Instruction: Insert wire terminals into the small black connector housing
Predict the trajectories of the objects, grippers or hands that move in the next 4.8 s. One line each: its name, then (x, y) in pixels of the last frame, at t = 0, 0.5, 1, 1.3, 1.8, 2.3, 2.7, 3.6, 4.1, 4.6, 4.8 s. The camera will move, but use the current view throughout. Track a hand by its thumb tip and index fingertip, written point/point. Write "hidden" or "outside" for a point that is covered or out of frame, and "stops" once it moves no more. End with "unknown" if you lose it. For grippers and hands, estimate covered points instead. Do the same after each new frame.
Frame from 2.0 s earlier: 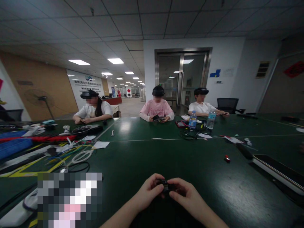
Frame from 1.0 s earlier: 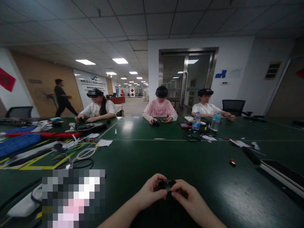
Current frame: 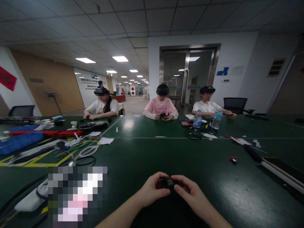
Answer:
small metal terminal piece: (171, 182) (171, 184) (171, 186) (171, 187) (172, 188) stops
left hand: (169, 194)/(169, 179) (170, 196)/(170, 180) (170, 196)/(170, 181) (169, 196)/(170, 181) (170, 197)/(171, 179) (169, 196)/(171, 181) (167, 197)/(171, 185) (164, 197)/(168, 182) (165, 197)/(168, 186) stops
right hand: (173, 186)/(170, 178) (171, 189)/(169, 183) (171, 191)/(168, 183) (171, 192)/(168, 185) (173, 193)/(169, 186) (172, 194)/(168, 185) stops

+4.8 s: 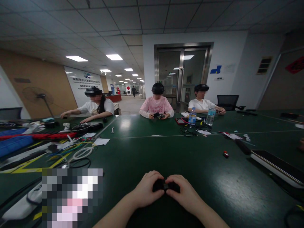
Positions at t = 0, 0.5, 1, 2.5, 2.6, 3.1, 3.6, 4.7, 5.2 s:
small metal terminal piece: (166, 186) (166, 186) (177, 169) (176, 170) (173, 172) (167, 187) (167, 184) (167, 183) (168, 182)
left hand: (162, 194)/(165, 182) (162, 193)/(165, 182) (161, 194)/(164, 183) (162, 195)/(165, 182) (162, 195)/(165, 182) (162, 195)/(165, 182) (161, 193)/(165, 179) (164, 185)/(166, 180) (163, 185)/(165, 183)
right hand: (169, 192)/(165, 184) (168, 192)/(165, 185) (176, 173)/(175, 168) (176, 173)/(175, 165) (174, 177)/(172, 169) (169, 191)/(164, 186) (170, 191)/(165, 180) (170, 185)/(165, 183) (170, 185)/(167, 182)

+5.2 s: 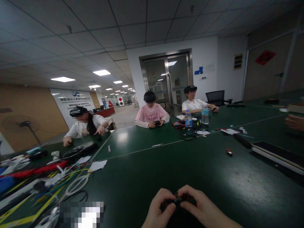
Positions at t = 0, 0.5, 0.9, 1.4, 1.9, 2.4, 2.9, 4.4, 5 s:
left hand: (175, 205)/(176, 201) (174, 206)/(169, 186) (178, 208)/(175, 194) (178, 211)/(175, 195) (176, 212)/(176, 196) (174, 214)/(174, 194) (174, 215)/(174, 197) (175, 214)/(171, 200) (175, 215)/(170, 205)
right hand: (182, 203)/(177, 200) (183, 203)/(177, 198) (182, 204)/(175, 189) (181, 205)/(174, 198) (181, 210)/(175, 201) (183, 214)/(175, 200) (183, 211)/(175, 201) stops

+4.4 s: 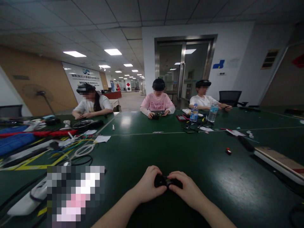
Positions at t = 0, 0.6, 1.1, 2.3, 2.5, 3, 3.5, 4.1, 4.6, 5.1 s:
small metal terminal piece: (168, 182) (168, 182) (168, 183) (169, 181) (170, 179) (182, 165) (190, 160) (185, 163) (183, 165) (181, 167)
right hand: (171, 187)/(166, 180) (171, 188)/(166, 181) (171, 188)/(166, 181) (171, 184)/(167, 177) (172, 181)/(169, 174) (181, 168)/(179, 160) (189, 163)/(188, 156) (184, 166)/(182, 160) (182, 167)/(181, 160) (180, 169)/(178, 164)

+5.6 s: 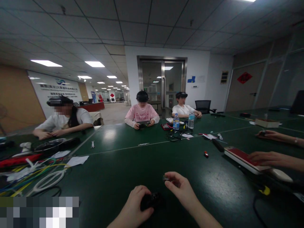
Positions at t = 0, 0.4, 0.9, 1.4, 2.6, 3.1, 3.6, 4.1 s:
black connector housing: (150, 200) (149, 196) (149, 198) (148, 197) (148, 196) (149, 194) (150, 194) (149, 197)
small metal terminal piece: (166, 179) (163, 181) (155, 197) (155, 196) (154, 198) (155, 195) (155, 193) (154, 195)
left hand: (148, 212)/(152, 198) (149, 207)/(151, 191) (152, 208)/(153, 192) (151, 205)/(152, 191) (152, 204)/(153, 189) (153, 203)/(152, 187) (153, 206)/(152, 185) (153, 207)/(153, 190)
right hand: (165, 182)/(163, 176) (164, 186)/(161, 179) (159, 204)/(154, 197) (159, 205)/(153, 192) (157, 203)/(152, 198) (157, 200)/(152, 195) (157, 200)/(153, 185) (156, 201)/(152, 191)

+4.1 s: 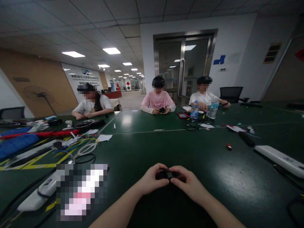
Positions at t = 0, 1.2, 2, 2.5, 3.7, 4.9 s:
small metal terminal piece: (170, 175) (170, 176) (175, 168) (185, 159) (193, 155) (178, 167)
right hand: (172, 179)/(168, 171) (171, 180)/(168, 174) (176, 171)/(173, 165) (185, 162)/(183, 153) (192, 158)/(191, 151) (178, 170)/(176, 163)

